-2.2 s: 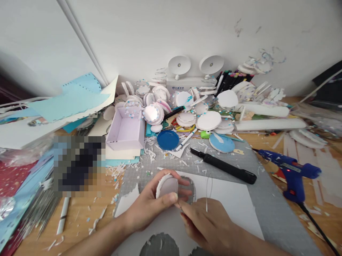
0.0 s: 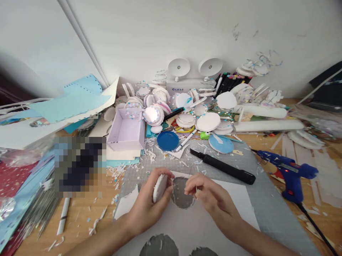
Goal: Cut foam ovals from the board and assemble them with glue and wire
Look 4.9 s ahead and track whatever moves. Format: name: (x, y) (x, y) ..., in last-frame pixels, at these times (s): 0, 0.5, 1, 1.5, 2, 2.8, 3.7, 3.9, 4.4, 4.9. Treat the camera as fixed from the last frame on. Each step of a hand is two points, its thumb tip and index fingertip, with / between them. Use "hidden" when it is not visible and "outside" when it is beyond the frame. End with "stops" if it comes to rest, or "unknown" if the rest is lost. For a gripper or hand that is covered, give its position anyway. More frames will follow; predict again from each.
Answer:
white foam oval: (160, 188) (158, 184) (155, 184) (157, 185) (158, 189) (161, 190) (152, 179) (154, 180) (163, 190) (168, 209)
thin metal wire: (181, 178) (177, 204) (183, 191) (183, 203) (171, 212) (172, 214) (176, 179) (177, 179) (172, 200) (173, 218)
left hand: (172, 186)/(173, 178) (172, 180)/(171, 178) (165, 175)/(165, 170) (169, 181)/(169, 173) (170, 192)/(173, 179) (171, 185)/(174, 177) (166, 175)/(166, 170) (170, 181)/(166, 170) (166, 194)/(175, 175) (174, 199)/(187, 201)
right hand: (198, 190)/(189, 196) (198, 203)/(183, 203) (195, 202)/(188, 215) (200, 196)/(188, 206) (188, 223)/(198, 243) (189, 212)/(184, 218) (192, 192)/(186, 189) (195, 188)/(192, 186) (186, 203)/(181, 208) (193, 220)/(179, 228)

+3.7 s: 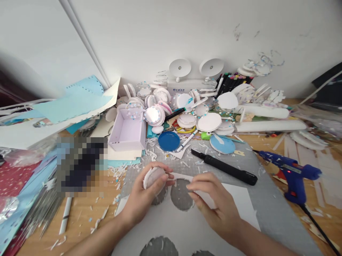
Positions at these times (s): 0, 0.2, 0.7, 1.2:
white foam oval: (154, 179) (155, 181) (165, 190) (170, 209)
thin metal wire: (177, 179) (178, 179) (173, 200) (175, 219)
left hand: (168, 176)/(167, 170) (172, 182)/(167, 170) (168, 194)/(176, 175) (175, 199)/(188, 201)
right hand: (194, 193)/(187, 189) (196, 189)/(194, 186) (187, 203)/(183, 208) (194, 221)/(180, 229)

